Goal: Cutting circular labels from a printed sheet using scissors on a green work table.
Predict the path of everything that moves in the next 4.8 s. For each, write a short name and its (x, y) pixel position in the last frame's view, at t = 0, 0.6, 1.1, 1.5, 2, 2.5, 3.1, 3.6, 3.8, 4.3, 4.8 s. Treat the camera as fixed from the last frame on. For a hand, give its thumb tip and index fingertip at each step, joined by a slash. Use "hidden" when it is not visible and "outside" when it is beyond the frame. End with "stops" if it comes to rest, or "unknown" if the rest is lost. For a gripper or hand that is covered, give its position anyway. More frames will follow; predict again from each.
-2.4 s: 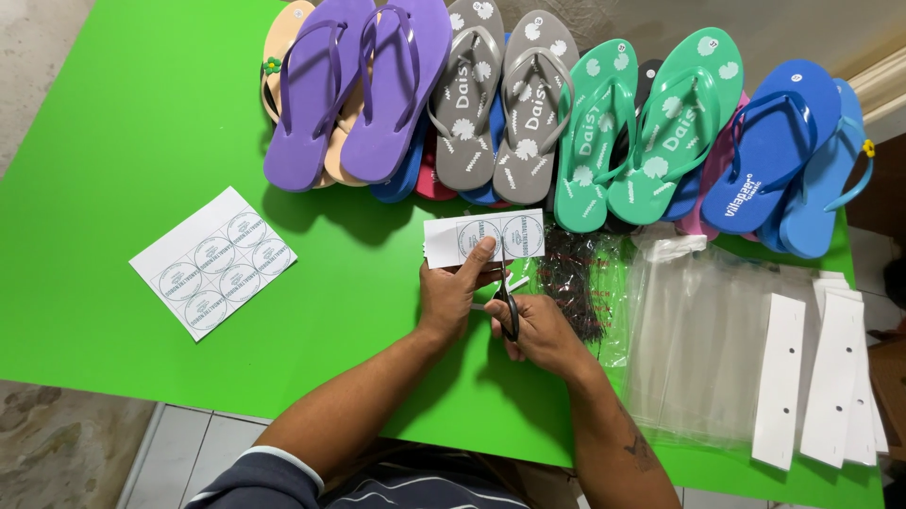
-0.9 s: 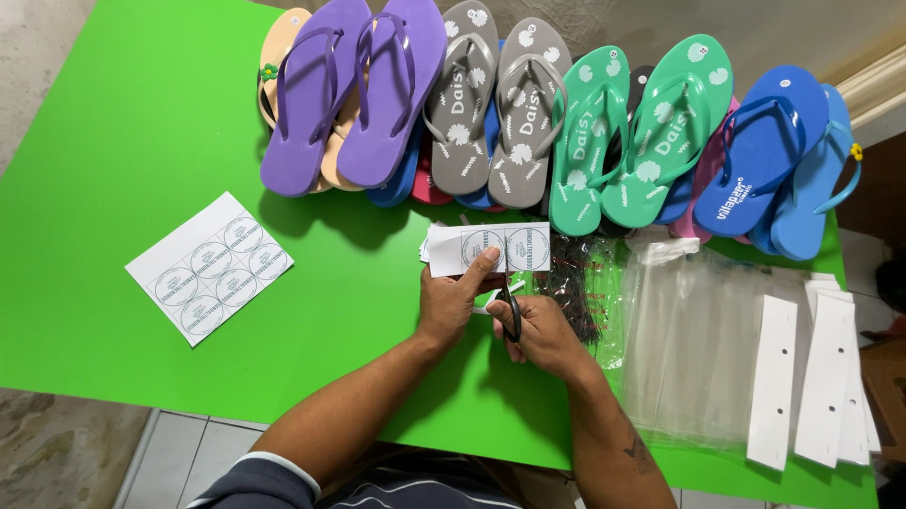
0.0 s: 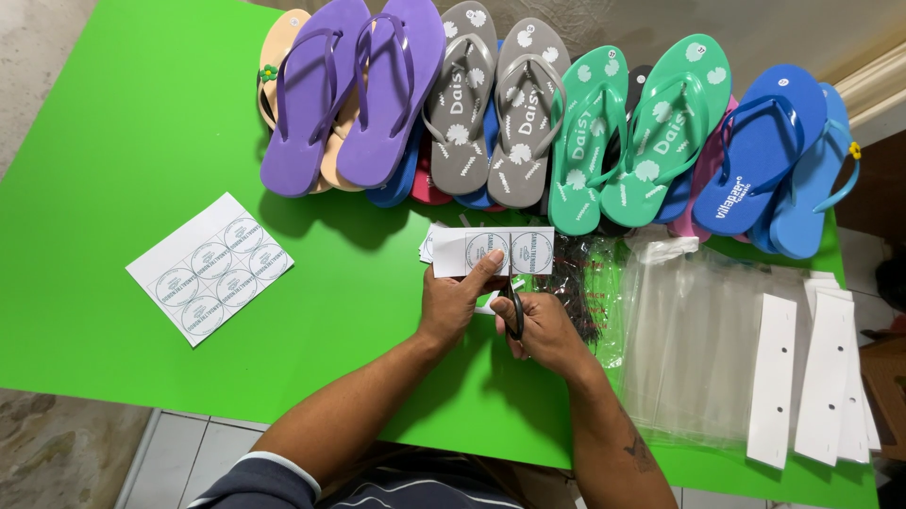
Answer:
black-handled scissors: (512, 297) (511, 297) (514, 295) (514, 295) (512, 294) (508, 299) (608, 282) (652, 285) (643, 284) (624, 281) (582, 281)
white paper strip with circular label print: (490, 252) (487, 252) (490, 259) (489, 258) (488, 259) (482, 255) (474, 252) (519, 313) (512, 333) (504, 356) (504, 356)
small square paper label with circular logo: hidden hidden hidden hidden hidden hidden (529, 261) (580, 253) (569, 256) (548, 261) (516, 258)
left hand: (504, 252)/(495, 248) (500, 253)/(490, 246) (503, 261)/(494, 254) (504, 257)/(496, 255) (508, 259)/(495, 248) (509, 257)/(497, 246) (512, 258)/(502, 241) (525, 335)/(509, 327) (503, 346)/(495, 330) (535, 296)/(522, 277) (487, 243)/(497, 255)
right hand: (492, 295)/(499, 333) (488, 296)/(498, 336) (494, 293)/(499, 333) (492, 293)/(498, 332) (490, 295)/(500, 334) (486, 302)/(502, 342) (546, 265)/(572, 251) (606, 250)/(637, 250) (591, 250)/(624, 249) (565, 255)/(594, 250) (523, 271)/(552, 256)

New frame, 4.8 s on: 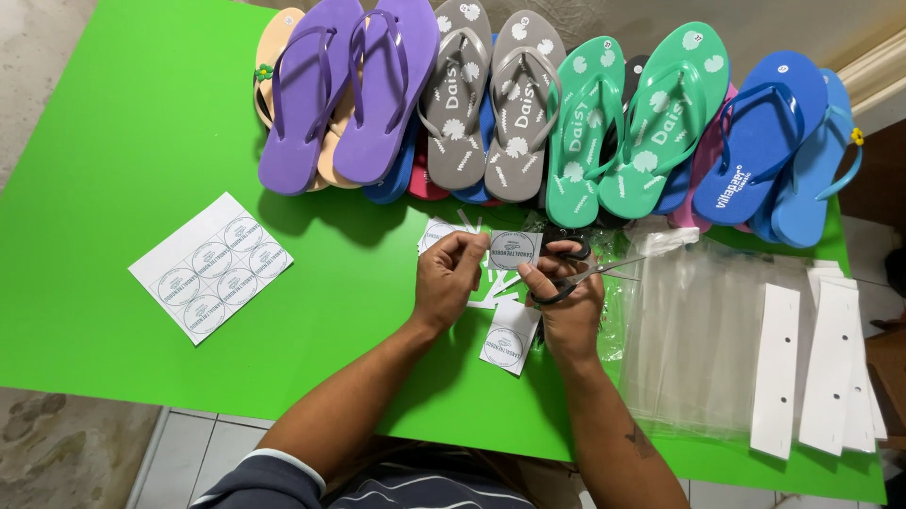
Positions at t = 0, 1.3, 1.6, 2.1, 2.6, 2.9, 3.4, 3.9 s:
black-handled scissors: (580, 273) (529, 274) (506, 292) stops
small square paper label with circular logo: (514, 252) (479, 226) (478, 227) (485, 233) stops
right hand: (521, 264)/(550, 249) (520, 272)/(500, 311) (497, 292)/(491, 335) (494, 293)/(491, 337) (496, 292)/(492, 337) (495, 292)/(491, 337) stops

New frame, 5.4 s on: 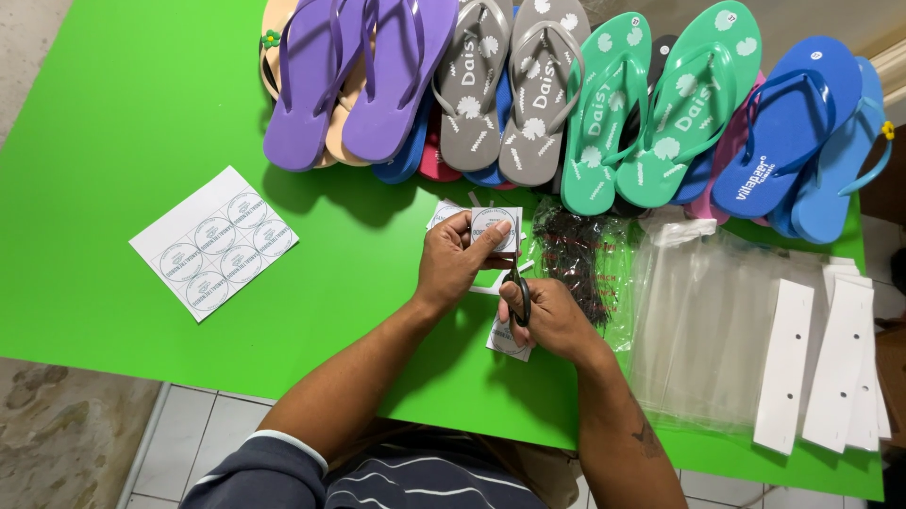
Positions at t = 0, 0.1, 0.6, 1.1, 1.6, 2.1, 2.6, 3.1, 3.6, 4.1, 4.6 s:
black-handled scissors: (517, 277) (517, 277) (517, 275) (516, 275) (514, 275) (515, 276) (514, 275) (517, 273) (517, 272) (564, 252) (610, 251)
small square paper label with circular logo: (495, 229) (495, 229) (494, 228) (493, 228) (490, 229) (492, 236) (491, 236) (493, 238) (493, 238) (494, 241) (533, 259)
left hand: (507, 224)/(500, 230) (506, 223)/(500, 229) (504, 222)/(498, 229) (503, 222)/(497, 227) (501, 216)/(497, 221) (505, 221)/(497, 227) (506, 220)/(498, 228) (508, 225)/(500, 233) (509, 225)/(501, 232) (510, 226)/(503, 231) (532, 263)/(521, 264)
right hand: (500, 279)/(503, 324) (500, 279)/(503, 324) (499, 278)/(501, 324) (499, 279)/(502, 322) (495, 279)/(502, 323) (494, 279)/(501, 322) (493, 278)/(501, 321) (496, 277)/(502, 319) (494, 277)/(504, 320) (513, 263)/(517, 263) (556, 241)/(554, 242)

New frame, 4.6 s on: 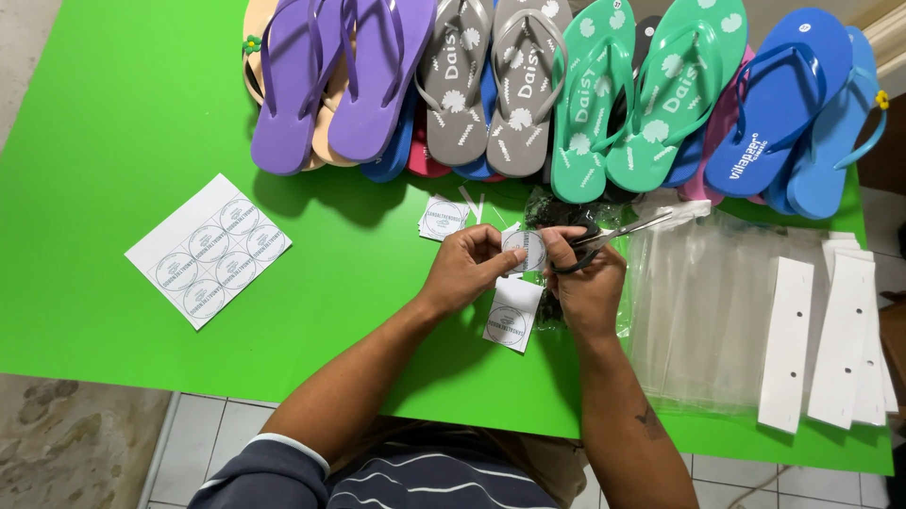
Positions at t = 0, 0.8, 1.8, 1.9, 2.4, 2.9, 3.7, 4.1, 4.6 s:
white paper strip with circular label print: (512, 314) (512, 314) (512, 314) (512, 314) (512, 314) (512, 320) (492, 240) (488, 235) (488, 257)
small square paper label with circular logo: (524, 250) (518, 246) (448, 214) (447, 216) (447, 219) (438, 213) stops
left hand: (523, 254)/(512, 256) (510, 234)/(503, 231) (436, 201)/(435, 204) (435, 203)/(433, 206) (430, 207)/(423, 198) (520, 324)/(509, 271) (482, 226)/(465, 218) (506, 260)/(494, 236) (487, 267)/(478, 268)
right hand: (545, 231)/(544, 232) (537, 235)/(539, 238) (539, 227)/(538, 235) (539, 229)/(538, 236) (535, 231)/(536, 238) (539, 225)/(540, 234) (541, 229)/(538, 229) (529, 238)/(531, 240) (519, 247)/(527, 245)

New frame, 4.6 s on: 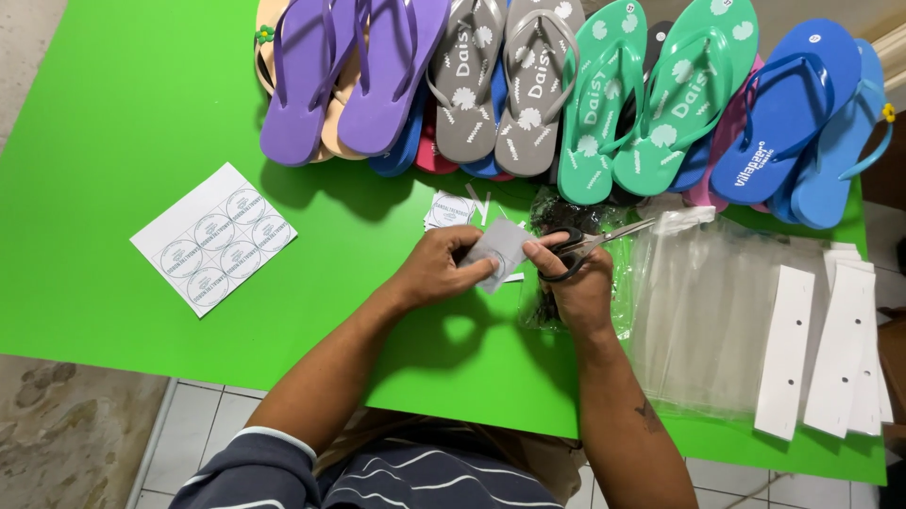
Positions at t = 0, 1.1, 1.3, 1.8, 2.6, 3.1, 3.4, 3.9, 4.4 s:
black-handled scissors: (592, 243) (565, 239) (520, 268) (501, 282) (506, 276) (507, 274) stops
white paper strip with circular label print: (497, 252) (475, 193) (458, 182) (467, 189) (495, 215) stops
left hand: (493, 263)/(484, 264) (469, 207)/(462, 215) (453, 195)/(448, 204) (462, 205)/(457, 210) (491, 226)/(482, 233) stops
right hand: (525, 244)/(533, 243) (547, 246)/(515, 266) (492, 289)/(497, 300) (483, 300)/(492, 326) (488, 285)/(493, 320) stops

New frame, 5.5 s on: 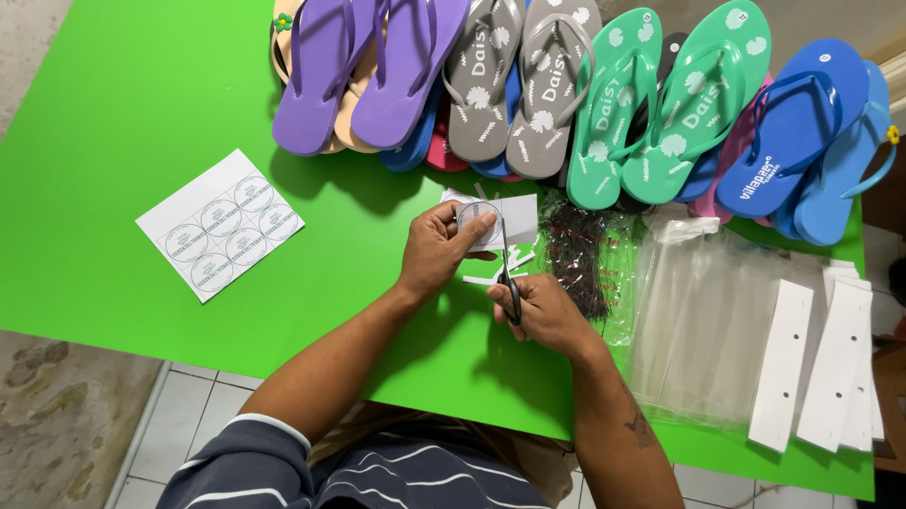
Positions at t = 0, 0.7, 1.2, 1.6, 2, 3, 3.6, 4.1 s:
white paper strip with circular label print: (493, 223) (496, 226) (496, 228) (499, 231) (498, 230) (499, 241) (497, 241) (488, 240)

